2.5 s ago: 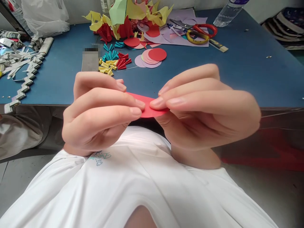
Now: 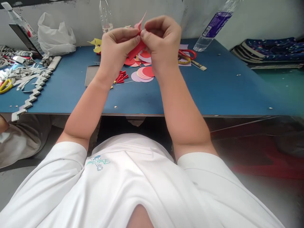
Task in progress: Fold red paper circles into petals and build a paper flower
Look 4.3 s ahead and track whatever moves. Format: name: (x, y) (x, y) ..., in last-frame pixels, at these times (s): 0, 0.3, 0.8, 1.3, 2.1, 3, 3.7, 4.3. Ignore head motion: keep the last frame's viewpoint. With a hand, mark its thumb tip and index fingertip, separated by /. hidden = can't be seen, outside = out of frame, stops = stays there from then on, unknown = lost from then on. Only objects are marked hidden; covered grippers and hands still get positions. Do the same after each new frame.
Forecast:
red paper circle: (138, 43) (135, 56) (134, 58) (133, 57) (135, 53) (136, 61) (133, 60) (136, 61)
left hand: (144, 35)/(139, 36) (136, 50)/(136, 49) (133, 53)/(130, 53) (129, 54)/(128, 52) (138, 61)/(132, 60) (133, 71)/(128, 67) (133, 70)/(125, 69) (135, 69)/(126, 71)
right hand: (133, 28)/(142, 29) (131, 45)/(142, 44) (126, 60)/(136, 56) (127, 58)/(139, 54) (129, 54)/(142, 49) (127, 68)/(137, 58) (132, 67)/(138, 60) (132, 71)/(137, 62)

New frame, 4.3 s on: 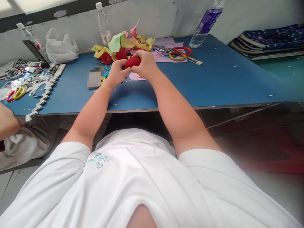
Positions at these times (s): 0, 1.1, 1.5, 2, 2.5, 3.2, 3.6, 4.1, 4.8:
red paper circle: (133, 62) (129, 63) (131, 70) (125, 62) (130, 68) (123, 59) (130, 66) (126, 62) (128, 61)
left hand: (133, 69)/(124, 71) (134, 69)/(128, 72) (133, 61)/(127, 67) (125, 49)/(121, 60) (132, 55)/(128, 62) (121, 44)/(119, 58) (135, 56)/(128, 65) (129, 54)/(125, 67) (132, 54)/(126, 68)
right hand: (129, 71)/(134, 63) (125, 62)/(134, 64) (126, 68)/(135, 67) (126, 64)/(137, 64) (126, 67)/(134, 67) (127, 67)/(139, 65) (126, 65)/(135, 65) (128, 68)/(135, 67) (129, 65)/(136, 66)

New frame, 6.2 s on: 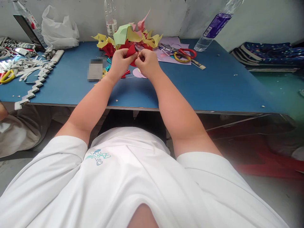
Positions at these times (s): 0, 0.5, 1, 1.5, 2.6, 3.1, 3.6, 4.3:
red paper circle: (132, 54) (129, 52) (134, 56) (136, 55) (138, 54) (139, 58) (138, 53) (139, 56)
left hand: (138, 47)/(131, 63) (134, 44)/(129, 56) (132, 41)/(127, 60) (132, 52)/(129, 60) (138, 53)/(135, 58) (138, 55)/(137, 59) (138, 58)/(136, 57) (142, 56)/(136, 55)
right hand: (130, 63)/(140, 63) (128, 57)/(140, 58) (126, 66)/(139, 60) (124, 59)/(138, 58) unknown

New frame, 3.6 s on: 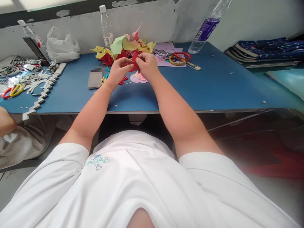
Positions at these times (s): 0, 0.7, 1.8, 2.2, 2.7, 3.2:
left hand: (134, 65)/(133, 64) (138, 63)/(132, 63) (137, 65)/(130, 64) (126, 58)/(124, 64) (130, 68)/(129, 62) (126, 55)/(124, 56)
right hand: (126, 56)/(136, 65) (126, 56)/(143, 62) (127, 53)/(141, 65) (129, 57)/(137, 64) (125, 65)/(132, 62) (127, 62)/(131, 63)

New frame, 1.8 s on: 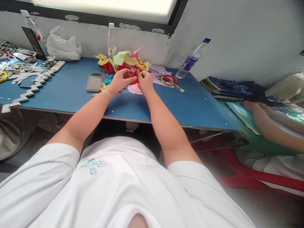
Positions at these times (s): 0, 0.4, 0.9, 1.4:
left hand: (138, 77)/(132, 76) (128, 69)/(126, 74) (130, 78)/(130, 73) (129, 68)/(126, 68)
right hand: (130, 65)/(141, 78) (131, 70)/(136, 76) (127, 75)/(132, 74) (129, 74)/(132, 75)

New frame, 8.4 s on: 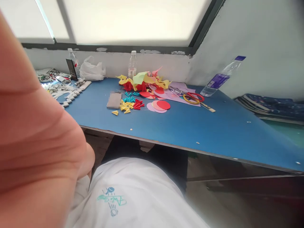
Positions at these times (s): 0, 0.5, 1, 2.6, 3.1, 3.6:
red paper circle: hidden hidden (162, 76) (150, 97) stops

